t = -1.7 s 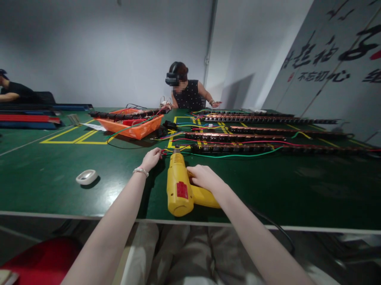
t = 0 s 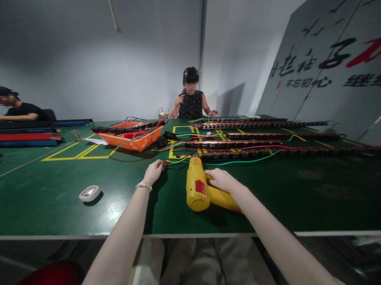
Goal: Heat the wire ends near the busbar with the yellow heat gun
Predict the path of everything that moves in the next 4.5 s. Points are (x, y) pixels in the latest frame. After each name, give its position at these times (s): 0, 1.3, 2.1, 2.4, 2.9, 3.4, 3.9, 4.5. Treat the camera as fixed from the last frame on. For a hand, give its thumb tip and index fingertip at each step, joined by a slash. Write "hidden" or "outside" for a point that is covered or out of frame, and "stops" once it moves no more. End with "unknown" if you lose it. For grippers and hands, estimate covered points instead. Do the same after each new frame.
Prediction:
yellow heat gun: (201, 186) (174, 197) (170, 197) (179, 197) (197, 187) (198, 188) (172, 195) (167, 199)
right hand: (209, 180)/(203, 177) (186, 187)/(184, 184) (182, 187)/(181, 185) (190, 188)/(187, 186) (205, 182)/(202, 180) (206, 182)/(202, 180) (184, 185)/(183, 183) (181, 187)/(178, 185)

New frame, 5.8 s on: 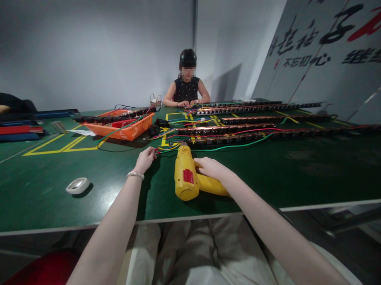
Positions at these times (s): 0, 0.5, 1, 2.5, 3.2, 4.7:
yellow heat gun: (189, 175) (171, 184) (158, 185) (188, 177) (167, 185) (188, 177)
right hand: (198, 169)/(194, 167) (183, 174)/(180, 172) (172, 173)/(170, 172) (197, 170)/(192, 168) (178, 175)/(177, 173) (196, 171)/(192, 168)

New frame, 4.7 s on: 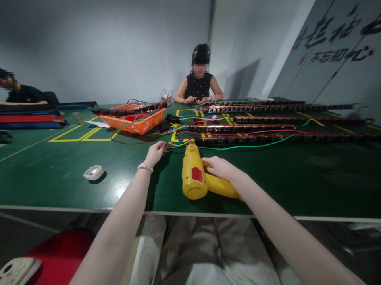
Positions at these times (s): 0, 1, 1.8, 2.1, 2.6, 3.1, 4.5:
yellow heat gun: (197, 174) (182, 180) (173, 179) (173, 180) (175, 180) (178, 180) (199, 177)
right hand: (206, 168)/(201, 166) (192, 171)/(189, 169) (184, 171)/(181, 169) (184, 171)/(181, 169) (184, 172)/(183, 170) (186, 172)/(184, 169) (205, 172)/(202, 171)

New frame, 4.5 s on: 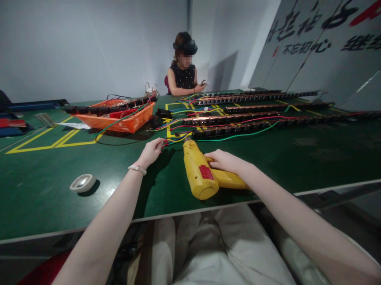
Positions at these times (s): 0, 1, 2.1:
yellow heat gun: (202, 170) (195, 177) (194, 179)
left hand: (163, 143)/(166, 142) (168, 146)/(168, 153) (173, 148)/(175, 144)
right hand: (209, 164)/(205, 164) (204, 168)/(199, 167) (201, 169)/(197, 167)

